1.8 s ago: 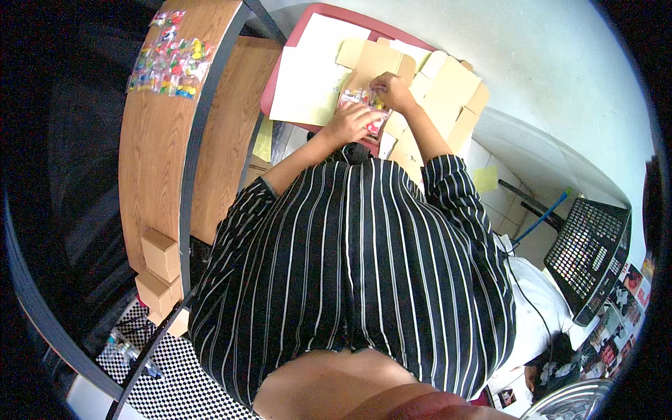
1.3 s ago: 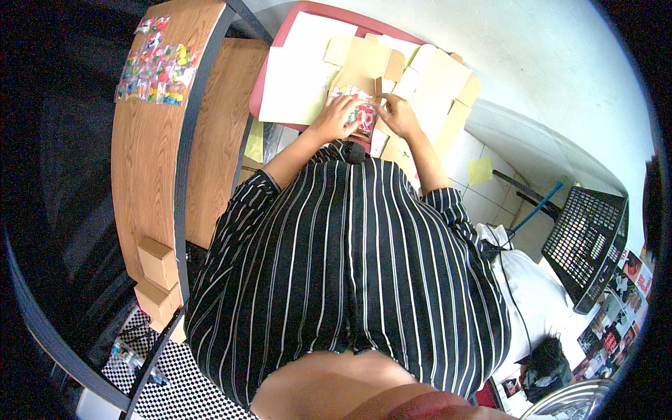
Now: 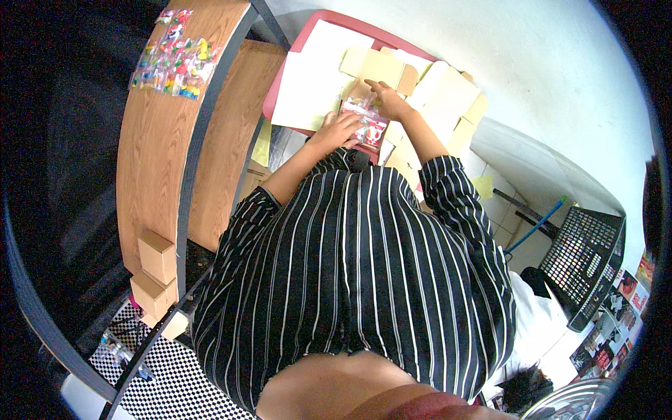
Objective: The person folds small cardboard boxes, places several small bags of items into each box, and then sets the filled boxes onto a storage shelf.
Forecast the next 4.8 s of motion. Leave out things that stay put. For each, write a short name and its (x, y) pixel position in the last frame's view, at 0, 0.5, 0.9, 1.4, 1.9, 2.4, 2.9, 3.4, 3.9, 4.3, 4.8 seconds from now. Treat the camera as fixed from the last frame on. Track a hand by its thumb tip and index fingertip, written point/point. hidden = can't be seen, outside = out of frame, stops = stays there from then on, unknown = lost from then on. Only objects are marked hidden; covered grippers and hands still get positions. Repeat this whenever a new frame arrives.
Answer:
clear bag with red trinkets: (174, 31) (174, 31) (174, 31) (174, 31) (174, 31) (174, 31) (174, 31) (185, 14) (212, 21) (348, 90) (366, 98)
left hand: (357, 143)/(365, 126) (355, 141)/(372, 130) (352, 141)/(368, 131) (356, 143)/(370, 131) (354, 141)/(370, 132) (353, 144)/(370, 135) (330, 118)/(335, 98) (207, 11)/(189, 7) (241, 27)/(230, 17) (334, 95)/(341, 91) (354, 141)/(362, 124)
right hand: (373, 107)/(366, 80) (377, 112)/(374, 91) (374, 113)/(373, 98) (379, 109)/(375, 96) (370, 110)/(375, 99) (370, 109)/(372, 95) (369, 111)/(372, 96) (380, 112)/(385, 95) (391, 114)/(393, 101) (387, 86)/(376, 88) (369, 94)/(374, 90)

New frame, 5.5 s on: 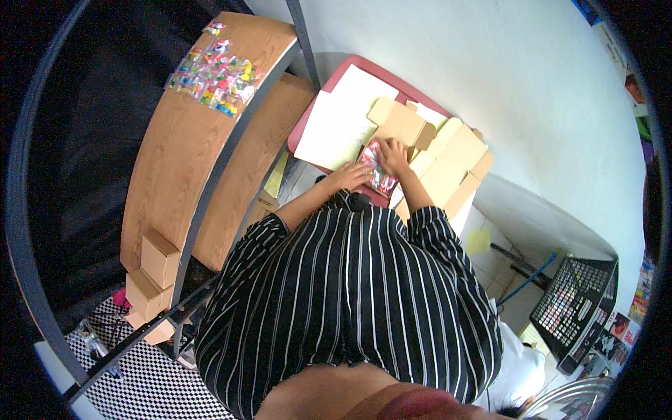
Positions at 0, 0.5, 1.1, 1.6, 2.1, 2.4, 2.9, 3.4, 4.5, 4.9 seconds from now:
clear bag with multicolored trinkets: (214, 27) (214, 27) (225, 29) (266, 30) (370, 127) (413, 167) (429, 211) (431, 206) (390, 153) (386, 153)
left hand: (360, 192)/(374, 175) (291, 61)/(285, 48) (252, 23)/(233, 21) (266, 33)/(267, 28) (372, 128)/(374, 123) (402, 157)/(408, 145) (390, 164)/(398, 159) (392, 165)/(399, 154) (384, 183)/(395, 177) (388, 184)/(390, 172)
right hand: (376, 149)/(378, 137) (373, 153)/(394, 133) (393, 170)/(403, 154) (391, 160)/(397, 145) (412, 132)/(400, 133) (422, 163)/(420, 157) (437, 207)/(438, 203) (432, 204)/(439, 199) (396, 155)/(397, 147) (393, 153)/(394, 147)

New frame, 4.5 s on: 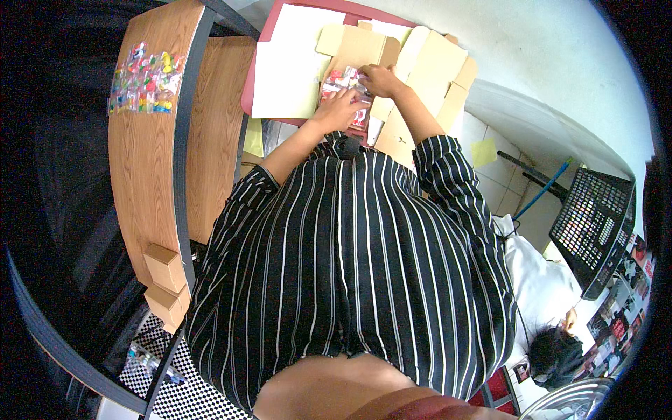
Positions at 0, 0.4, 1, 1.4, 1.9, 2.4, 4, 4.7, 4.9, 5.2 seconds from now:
clear bag with multicolored trinkets: (352, 80) (348, 82) (342, 81) (343, 81) (345, 81) (344, 80) (338, 83) (344, 82) stops
clear bag with pink and blue trinkets: (138, 54) (138, 54) (138, 54) (138, 54) (138, 54) (138, 54) (138, 54) (153, 34) (147, 26) (265, 75)
left hand: (355, 114)/(365, 104) (359, 114)/(358, 101) (356, 115)/(351, 96) (355, 114)/(349, 92) (349, 118)/(352, 100) (349, 117)/(355, 95) (310, 85)/(305, 58) (161, 31)/(147, 29) (159, 20)/(147, 17) (264, 81)/(253, 40)
right hand: (360, 80)/(359, 71) (357, 79)/(356, 72) (355, 83)/(352, 76) (356, 81)/(356, 75) (360, 82)/(356, 74) (360, 87)/(359, 73) (343, 84)/(339, 69) (361, 77)/(366, 65) (354, 71)/(360, 59) (327, 73)/(326, 55)

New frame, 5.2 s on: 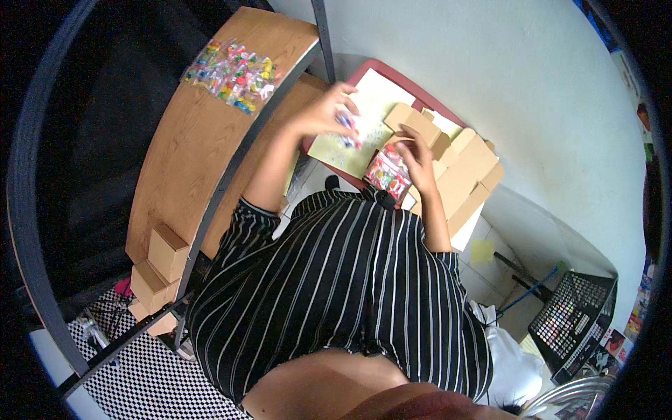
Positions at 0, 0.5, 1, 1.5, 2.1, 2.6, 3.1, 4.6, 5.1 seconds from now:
clear bag with pink and blue trinkets: (349, 128) (404, 140) (386, 152) (389, 153) (392, 159) (392, 159) (392, 167) (394, 158) (396, 158)
left hand: (343, 132)/(345, 93) (393, 130)/(378, 107) (375, 151)/(375, 143) (392, 154)/(384, 133) (389, 157)/(383, 136) (388, 154)/(381, 138) (387, 169)/(386, 141) (391, 154)/(385, 141) (393, 153)/(388, 138)
right hand: (391, 146)/(394, 130) (415, 143)/(417, 134) (396, 154)/(400, 149) (393, 161)/(399, 151) (408, 169)/(414, 153) (401, 170)/(429, 156) (402, 183)/(425, 165) (394, 195)/(396, 179) (399, 188)/(398, 178)

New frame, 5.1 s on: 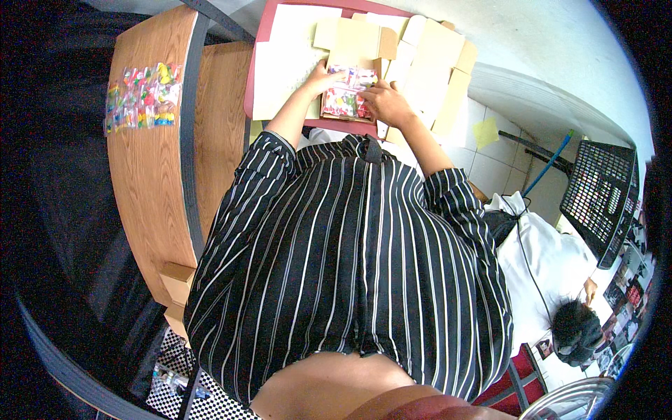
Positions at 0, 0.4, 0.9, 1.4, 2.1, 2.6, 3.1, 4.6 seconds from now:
left hand: (347, 73)/(335, 60) (348, 73)/(338, 61) (346, 73)/(337, 60) (342, 74)/(332, 62) (344, 76)/(335, 65) (339, 69)/(336, 62) (328, 63)/(333, 57) (340, 74)/(337, 61)
right hand: (368, 107)/(363, 97) (368, 110)/(361, 94) (369, 105)/(361, 95) (365, 101)/(372, 81) (367, 75)/(364, 73) (364, 95)/(363, 69) (350, 95)/(353, 70) (355, 92)/(350, 72)

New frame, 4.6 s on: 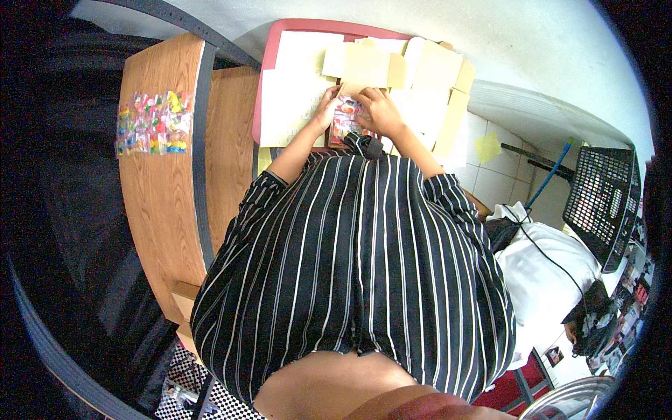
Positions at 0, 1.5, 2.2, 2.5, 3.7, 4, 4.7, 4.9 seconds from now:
small cardboard box with hinged lid: (358, 94) (360, 95) (361, 96) (359, 98) (357, 112) stops
left hand: (344, 100)/(341, 86) (342, 94)/(347, 93) (351, 100)/(350, 98) (349, 98)/(346, 89) (335, 97)/(327, 91) (349, 116)/(335, 93) (349, 108)/(329, 90) (347, 117)/(327, 93)
right hand: (360, 118)/(354, 98) (377, 103)/(377, 99) (377, 103)/(378, 100) (379, 104)/(388, 93) (387, 112)/(388, 96) (383, 110)/(383, 96) (372, 120)/(381, 98) (374, 119)/(382, 97)

